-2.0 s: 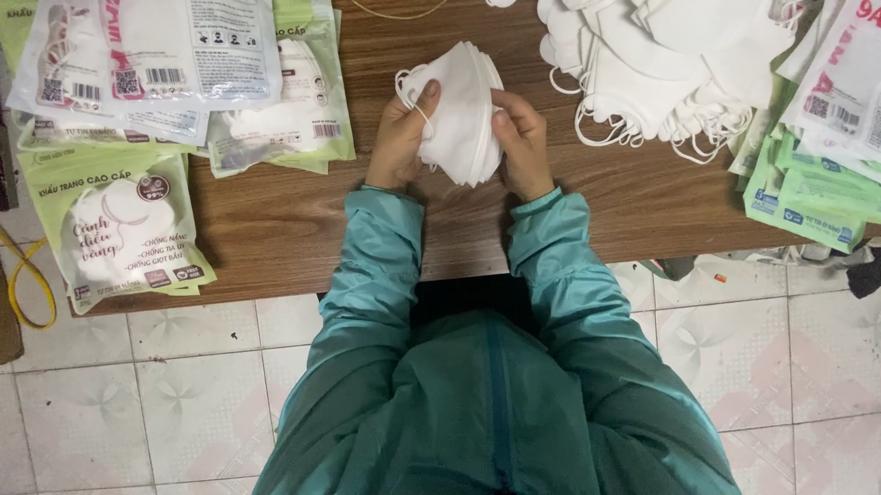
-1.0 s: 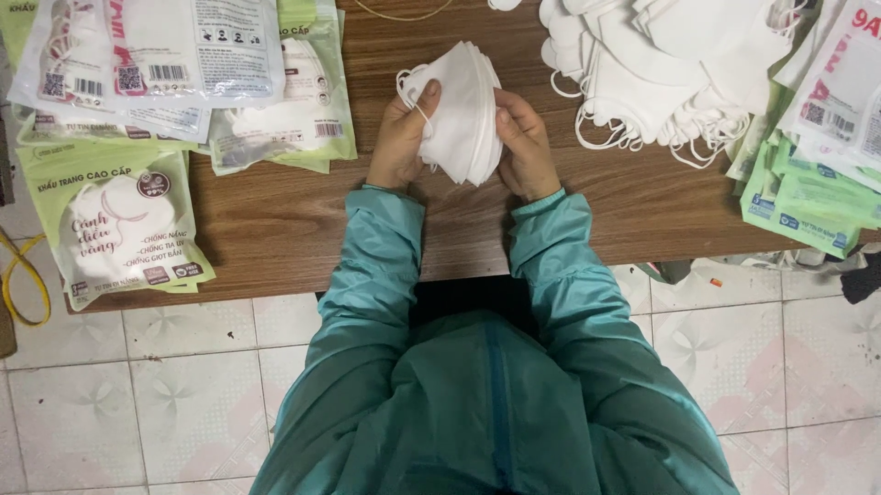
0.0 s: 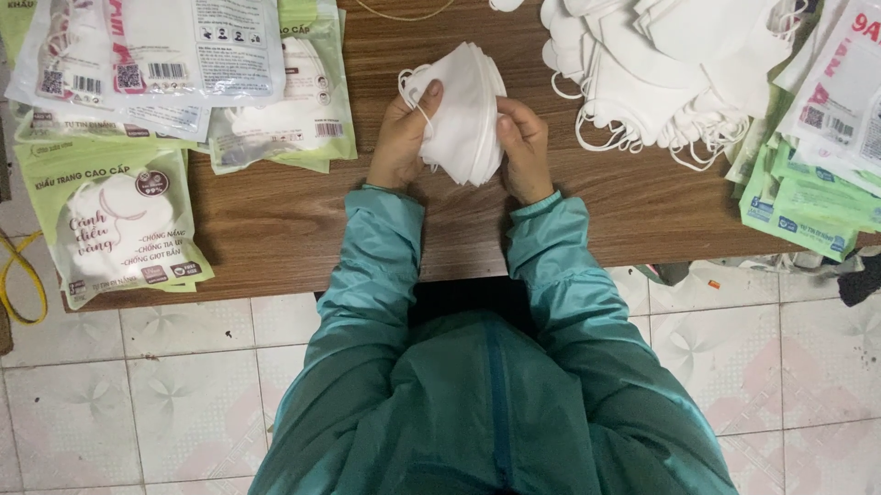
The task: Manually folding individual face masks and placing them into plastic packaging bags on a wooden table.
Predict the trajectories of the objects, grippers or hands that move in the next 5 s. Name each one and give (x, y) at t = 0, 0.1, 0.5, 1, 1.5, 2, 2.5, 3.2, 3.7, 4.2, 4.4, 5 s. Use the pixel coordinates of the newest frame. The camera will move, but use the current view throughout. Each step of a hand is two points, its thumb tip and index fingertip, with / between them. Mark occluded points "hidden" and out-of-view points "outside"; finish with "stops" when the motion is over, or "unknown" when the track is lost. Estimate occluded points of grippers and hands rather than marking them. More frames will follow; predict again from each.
stack of folded white masks: (460, 113) (460, 113) (461, 113) (461, 111) (462, 114) (461, 115) (462, 116) (473, 110) (468, 162) (491, 199) (483, 195) (476, 205)
left hand: (437, 84)/(445, 79) (438, 84)/(446, 79) (438, 85)/(447, 80) (439, 83)/(447, 77) (442, 87)/(449, 81) (441, 87)/(449, 83) (443, 88)/(452, 84) (436, 97)/(432, 60) (461, 170)/(437, 105) (493, 252)/(448, 143) (498, 244)/(443, 150) (485, 236)/(428, 167)
right hand: (500, 120)/(485, 103) (496, 118)/(486, 101) (488, 116)/(483, 99) (494, 114)/(488, 92) (496, 118)/(490, 95) (491, 111)/(500, 71) (494, 111)/(499, 75) (503, 102)/(530, 65) (496, 161)/(528, 100) (487, 217)/(510, 178) (472, 222)/(493, 178) (469, 234)/(492, 202)

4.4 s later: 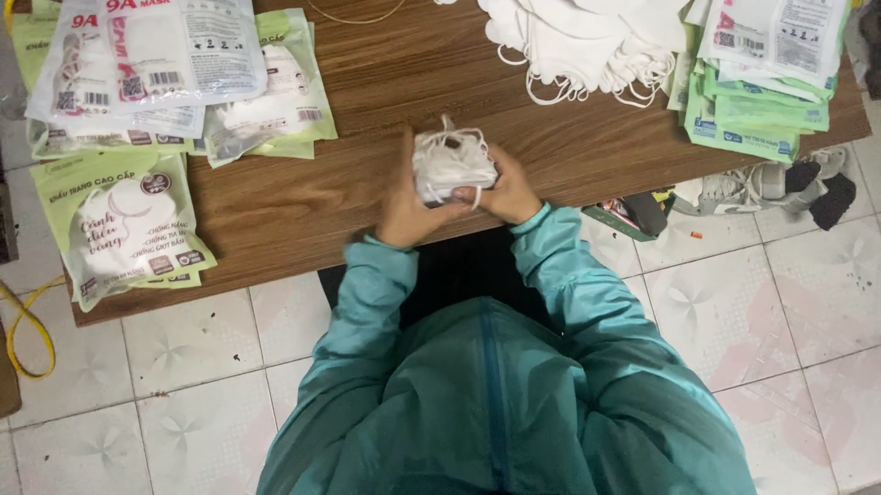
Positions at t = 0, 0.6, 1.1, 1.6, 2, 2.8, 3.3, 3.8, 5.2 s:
stack of folded white masks: (452, 166) (447, 177) (450, 183) (429, 176) (400, 160) (380, 158) (344, 170) (469, 201) (552, 142)
white 9A mask bag: (774, 25) (774, 25) (774, 25) (774, 25) (766, 47) (571, 82) (427, 146) (427, 146) (409, 165)
left hand: (473, 207)/(409, 129) (461, 206)/(399, 149) (447, 207)/(421, 169) (432, 197)/(412, 172) (417, 191)/(388, 165) (395, 185)/(391, 178) (365, 206)/(336, 193) (452, 219)/(442, 166) (463, 209)/(443, 173)
right hand: (447, 195)/(459, 152) (446, 204)/(461, 173) (449, 189)/(460, 169) (523, 143)/(526, 114) (675, 69)/(717, 41) (556, 70)/(551, 79) (404, 98)/(386, 103) (499, 220)/(475, 189) (549, 152)/(541, 129)

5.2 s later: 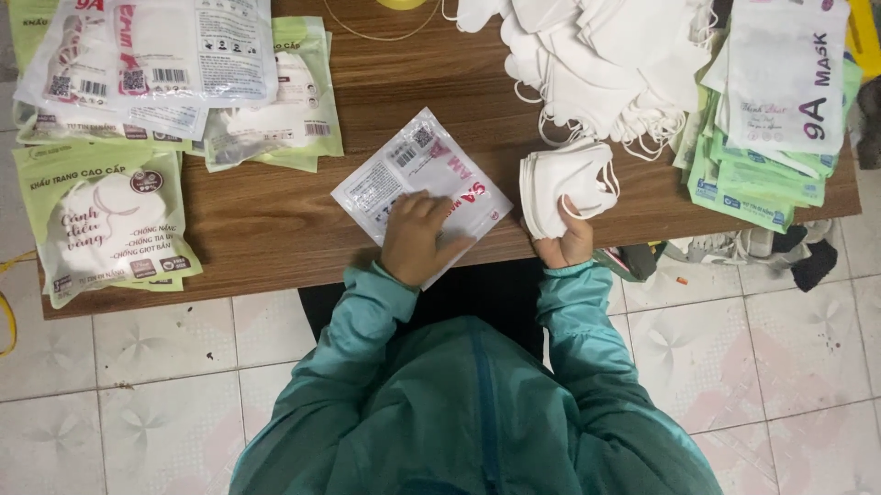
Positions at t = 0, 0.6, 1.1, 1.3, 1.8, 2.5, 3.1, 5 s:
stack of folded white masks: (566, 186) (563, 187) (563, 186) (564, 183) (551, 192) (489, 210) (482, 227) hidden
white 9A mask bag: (421, 193) (422, 200) (416, 202) (416, 202) (411, 200) (397, 204) (402, 202) (153, 117)
left hand: (470, 242)/(453, 203) (447, 244)/(442, 239) (455, 251)/(447, 232) (452, 251)/(447, 228) (445, 229)/(443, 223) (439, 213)/(448, 209) (449, 221)/(449, 196) (125, 95)/(76, 95)
right hand: (562, 196)/(556, 171) (561, 197)/(555, 170) (562, 199)/(549, 171) (563, 197)/(551, 170) (554, 201)/(546, 167) (487, 224)/(503, 187) (480, 242)/(475, 226) (470, 214)/(464, 204)

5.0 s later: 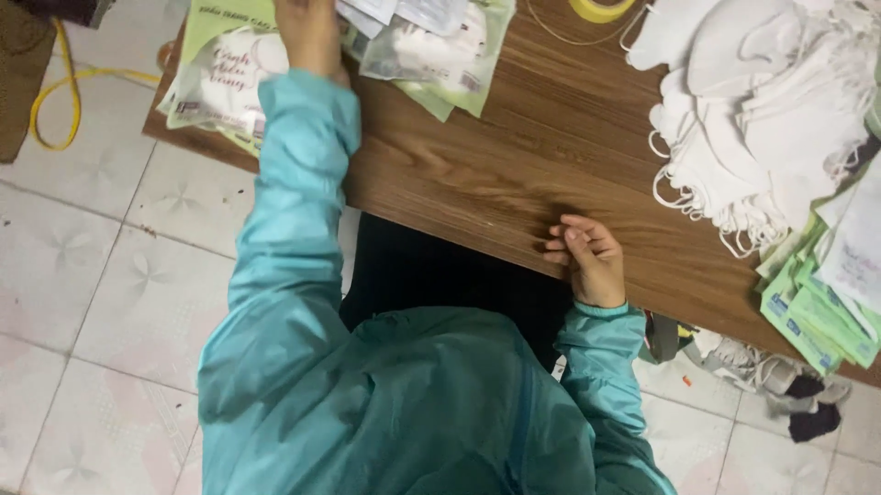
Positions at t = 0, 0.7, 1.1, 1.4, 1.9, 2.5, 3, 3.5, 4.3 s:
white 9A mask bag: (344, 7) outside stops
loose bunch of white masks: hidden hidden hidden (779, 124) (839, 153) (685, 223) (647, 175) (616, 170) (724, 197)
left hand: outside (549, 196)/(549, 169) (545, 203)/(550, 178) stops
right hand: (569, 231)/(565, 219) (734, 158)/(749, 143) (735, 154)/(798, 121) (729, 129)/(811, 98) (854, 144)/outside (709, 220)/(696, 197) (692, 168)/(702, 148) (598, 194)/(663, 146) (726, 216)/(801, 203)

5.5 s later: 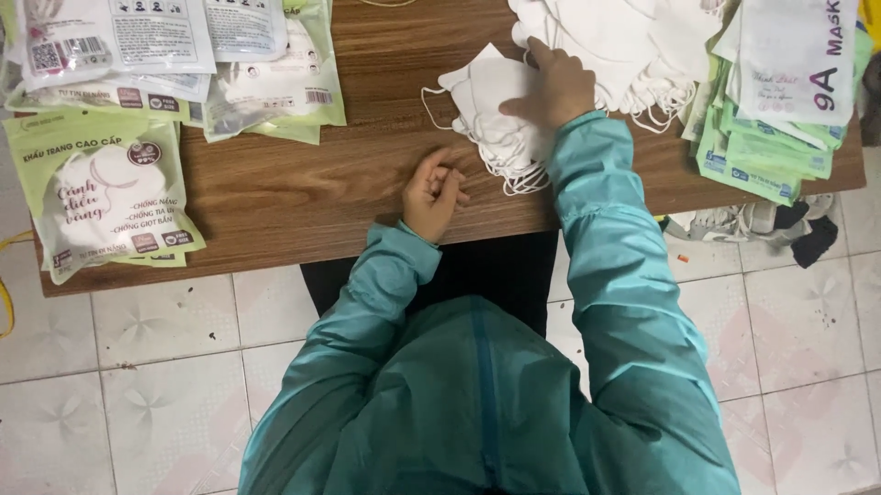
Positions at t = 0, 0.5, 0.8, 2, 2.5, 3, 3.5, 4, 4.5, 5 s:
loose bunch of white masks: (507, 117) (505, 138) (528, 131) stops
white folded face mask: (471, 77) (475, 92) (509, 86) stops
white folded face mask: hidden hidden hidden (492, 176) (474, 188) (476, 185) (446, 182) hidden hidden hidden
white folded face mask: hidden hidden hidden hidden hidden (536, 109) (500, 170) (473, 184) stops
left hand: (455, 173)/(450, 150) (455, 173)/(453, 153) (455, 173)/(452, 151) (442, 169)/(442, 145) stops
right hand: (501, 110)/(524, 47) (505, 128)/(523, 98) (547, 118)/(575, 83) (496, 179)/(511, 158) (541, 112)/(552, 101) (539, 117)/(556, 79) (514, 149)/(519, 141) (480, 165)/(490, 161) (511, 367)/(504, 371) (528, 279)/(540, 280)

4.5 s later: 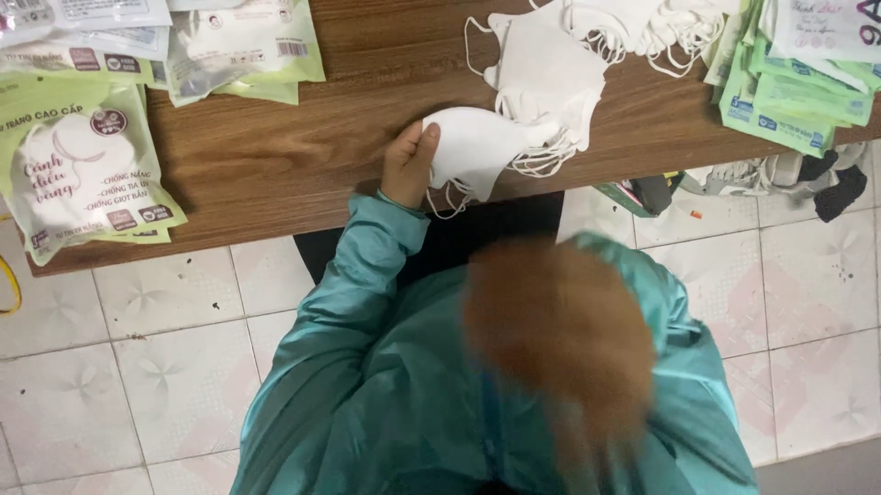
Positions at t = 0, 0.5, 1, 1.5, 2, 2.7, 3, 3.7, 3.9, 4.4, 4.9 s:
white folded face mask: hidden hidden (541, 60) (541, 63) (538, 102) (471, 150) (477, 150) (479, 151) (476, 150) hidden hidden
white folded face mask: hidden hidden hidden hidden hidden hidden hidden (540, 79) (569, 66) (484, 144) (469, 150)
right hand: (514, 359)/(506, 365) (533, 261)/(546, 260) (544, 80)/(579, 27) (566, 63)/(577, 43) (564, 89)/(575, 82) (488, 133)/(499, 124) (551, 87)/(551, 73) (567, 67)/(572, 44) (600, 44)/(607, 39) (498, 120)/(510, 111) (484, 128)/(492, 119)

